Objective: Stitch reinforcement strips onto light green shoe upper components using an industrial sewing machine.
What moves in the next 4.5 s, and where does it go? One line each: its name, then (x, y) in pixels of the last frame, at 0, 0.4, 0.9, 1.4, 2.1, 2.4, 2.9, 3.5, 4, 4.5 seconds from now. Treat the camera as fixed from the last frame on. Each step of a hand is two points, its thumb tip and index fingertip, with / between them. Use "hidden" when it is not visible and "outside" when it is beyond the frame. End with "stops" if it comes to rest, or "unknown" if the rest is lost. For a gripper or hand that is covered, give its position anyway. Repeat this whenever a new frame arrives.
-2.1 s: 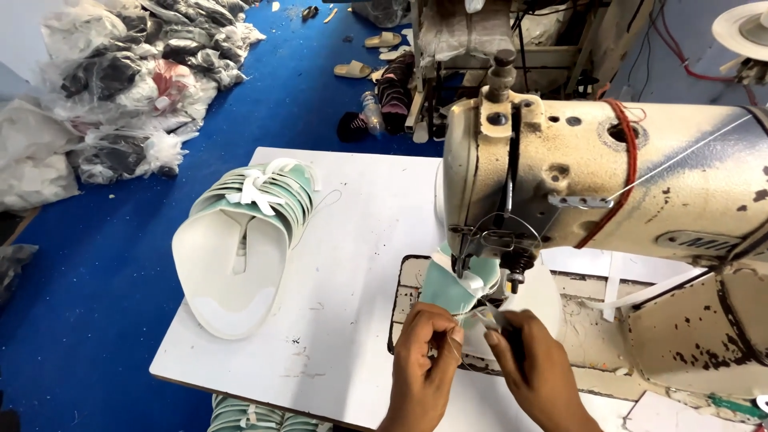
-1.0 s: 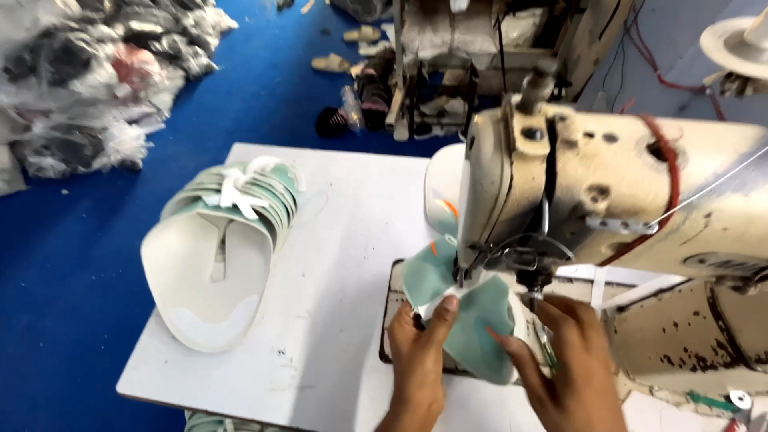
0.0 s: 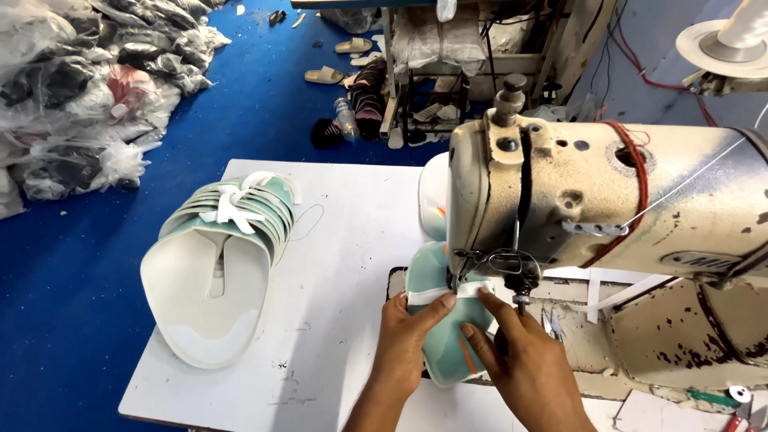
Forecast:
left hand: (449, 297)/(451, 291) (459, 303)/(457, 287) (452, 298)/(454, 287) (450, 297)/(449, 285) (447, 299)/(449, 286) (446, 299)/(449, 288) (448, 296)/(450, 286) (448, 295)/(450, 285) (448, 287)/(447, 275) (446, 288)/(445, 274)
right hand: (467, 329)/(483, 287) (485, 285)/(501, 298) (484, 289)/(495, 301) (477, 279)/(484, 290) (480, 287)/(485, 290) (480, 285)/(485, 286) (481, 288)/(479, 280) (480, 290)/(479, 282) (483, 281)/(477, 277) (482, 281)/(479, 276)

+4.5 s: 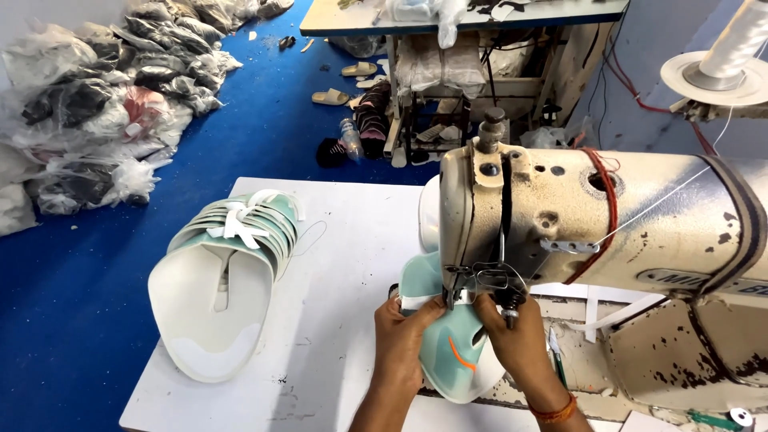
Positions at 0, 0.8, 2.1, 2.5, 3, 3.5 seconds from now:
light green shoe upper with white strip: (449, 330) (435, 317) (440, 303) (424, 294) (418, 277) (415, 278)
left hand: (442, 301)/(441, 288) (450, 320)/(448, 320) (452, 319)/(454, 330) (445, 313)/(447, 325) (439, 294)/(449, 313) (438, 301)/(445, 318)
right hand: (479, 296)/(476, 290) (501, 369)/(477, 313) (503, 360)/(469, 319) (503, 353)/(465, 306) (501, 347)/(468, 290) (482, 337)/(469, 310)

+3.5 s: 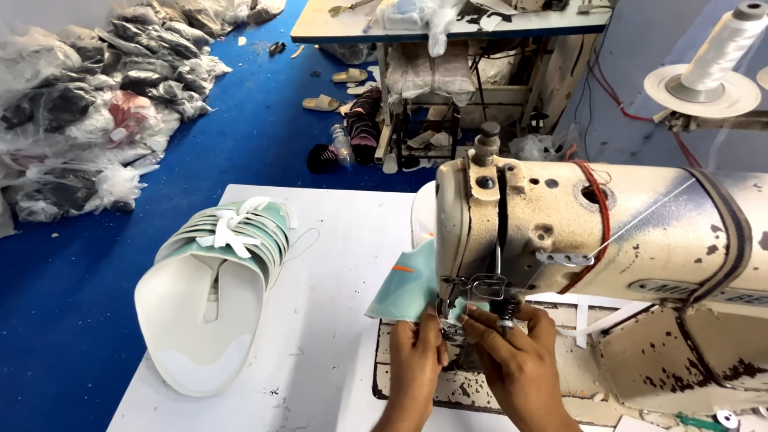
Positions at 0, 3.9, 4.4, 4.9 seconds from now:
light green shoe upper with white strip: (410, 286) (366, 279) (397, 361) (400, 364)
left hand: (434, 309)/(442, 325) (338, 294)/(316, 290) (352, 382)/(331, 345) (385, 431)/(355, 370)

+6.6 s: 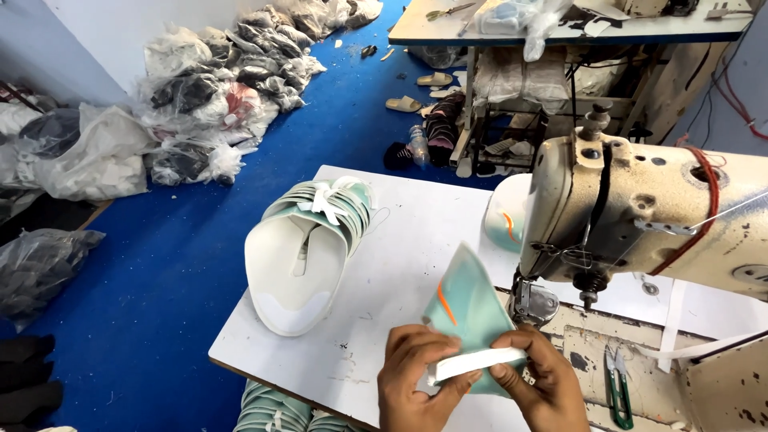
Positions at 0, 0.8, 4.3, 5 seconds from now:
light green shoe upper with white strip: (470, 322) (481, 321) (466, 250) (466, 250)
left hand: (480, 375)/(458, 354) (469, 370)/(464, 346) (446, 400)/(443, 359) (462, 395)/(465, 383)
right hand: (491, 365)/(495, 353) (501, 372)/(510, 348) (495, 399)/(501, 366) (506, 404)/(511, 373)

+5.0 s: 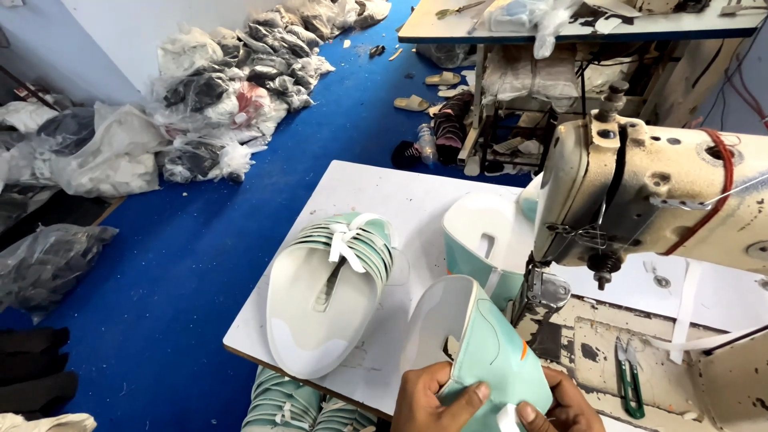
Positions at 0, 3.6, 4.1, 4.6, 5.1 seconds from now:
light green shoe upper with white strip: (475, 358) (572, 418) (576, 429) outside (579, 430)
left hand: (481, 390)/(483, 378) outside outside outside outside

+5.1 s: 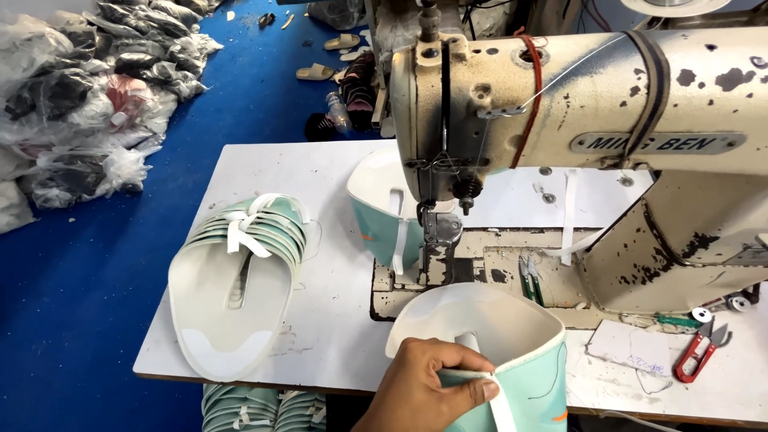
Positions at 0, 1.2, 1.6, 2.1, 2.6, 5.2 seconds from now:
light green shoe upper with white strip: (482, 360) (475, 373) (474, 374) (472, 377) (472, 387) (439, 255)
green thread snips: (529, 280) (529, 280) (529, 280) (529, 280) (529, 280) (529, 260)
left hand: (493, 386)/(492, 376) outside outside/(486, 429) outside outside/(466, 426) (433, 240)/(430, 231)

